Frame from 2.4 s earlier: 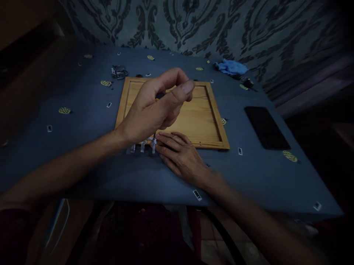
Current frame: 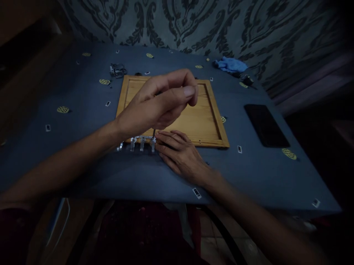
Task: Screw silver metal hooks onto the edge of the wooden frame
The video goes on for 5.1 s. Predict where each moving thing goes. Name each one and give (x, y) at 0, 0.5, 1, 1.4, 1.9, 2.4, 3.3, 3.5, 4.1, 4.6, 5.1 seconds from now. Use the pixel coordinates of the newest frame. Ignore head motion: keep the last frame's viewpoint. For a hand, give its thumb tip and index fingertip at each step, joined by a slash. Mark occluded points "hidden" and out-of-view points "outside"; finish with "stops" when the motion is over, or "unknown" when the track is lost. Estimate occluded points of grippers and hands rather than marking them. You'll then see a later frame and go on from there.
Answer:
black and yellow screwdriver: (154, 130) (153, 126) (155, 130) (151, 123) (153, 126) (154, 127) (155, 128) (155, 129) (159, 116) (155, 125) (160, 114)
left hand: (196, 85)/(190, 103) (185, 63)/(175, 89) (204, 89)/(188, 112) (176, 49)/(173, 84) (181, 68)/(176, 94) (187, 72)/(180, 98) (192, 83)/(185, 101) (197, 89)/(189, 106) (197, 72)/(183, 98) (189, 65)/(184, 91) (200, 62)/(183, 90)

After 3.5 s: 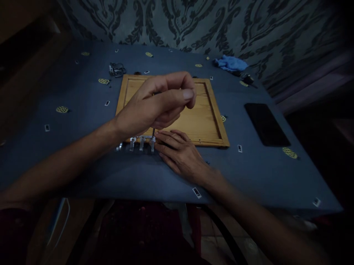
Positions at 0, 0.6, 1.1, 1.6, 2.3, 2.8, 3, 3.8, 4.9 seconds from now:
black and yellow screwdriver: (154, 129) (158, 115) (154, 125) (159, 114) (157, 124) stops
left hand: (196, 88)/(188, 105) (196, 70)/(182, 97) (188, 64)/(182, 90) (199, 60)/(182, 89) (196, 54)/(180, 90) (194, 58)/(178, 95) (191, 63)/(177, 95) (190, 79)/(180, 98) (191, 64)/(184, 94)

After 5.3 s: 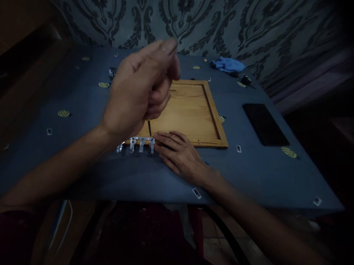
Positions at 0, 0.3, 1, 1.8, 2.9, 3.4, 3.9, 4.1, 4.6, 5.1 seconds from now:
black and yellow screwdriver: (149, 122) (150, 126) (152, 128) (153, 129) (152, 128) (153, 126) (153, 130) (153, 130) (150, 126) (152, 128)
left hand: (186, 39)/(173, 82) (182, 63)/(171, 92) (179, 69)/(177, 95) (185, 73)/(179, 99) (185, 65)/(173, 97) (187, 74)/(178, 102) (188, 85)/(177, 113) (189, 77)/(177, 107) (176, 66)/(169, 95) (180, 70)/(172, 101)

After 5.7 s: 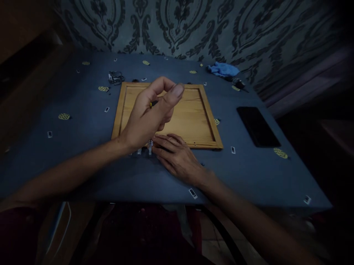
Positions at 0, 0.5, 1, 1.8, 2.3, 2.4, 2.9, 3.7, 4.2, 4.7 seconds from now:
black and yellow screwdriver: (152, 125) (151, 127) (150, 125) (141, 122) (148, 128) (148, 129) (149, 129) (153, 126) (153, 127) (153, 131)
left hand: (194, 80)/(174, 100) (185, 99)/(182, 111) (175, 71)/(168, 95) (167, 40)/(157, 81) (176, 58)/(162, 95) (175, 64)/(163, 97) (170, 72)/(165, 99) (184, 89)/(170, 119) (177, 90)/(172, 111) (179, 109)/(188, 99)

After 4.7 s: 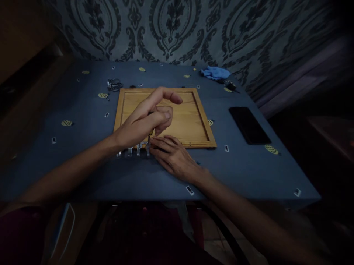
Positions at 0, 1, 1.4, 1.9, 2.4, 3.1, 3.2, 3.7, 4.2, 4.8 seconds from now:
left hand: (171, 114)/(178, 105) (169, 89)/(164, 104) (164, 88)/(163, 106) (171, 95)/(169, 112) (178, 104)/(174, 114) (184, 103)/(173, 121) (187, 109)/(174, 124) (173, 89)/(163, 103) (170, 82)/(164, 112) (168, 82)/(158, 108)

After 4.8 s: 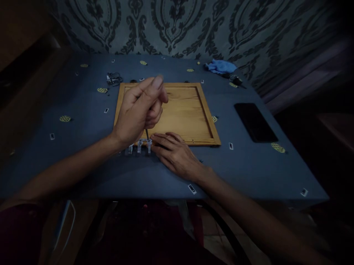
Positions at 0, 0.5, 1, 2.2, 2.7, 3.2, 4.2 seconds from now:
left hand: (173, 70)/(161, 102) (175, 75)/(163, 104) (186, 86)/(172, 108) (181, 99)/(178, 112) (168, 75)/(165, 96) (179, 80)/(166, 103) (191, 91)/(174, 120)

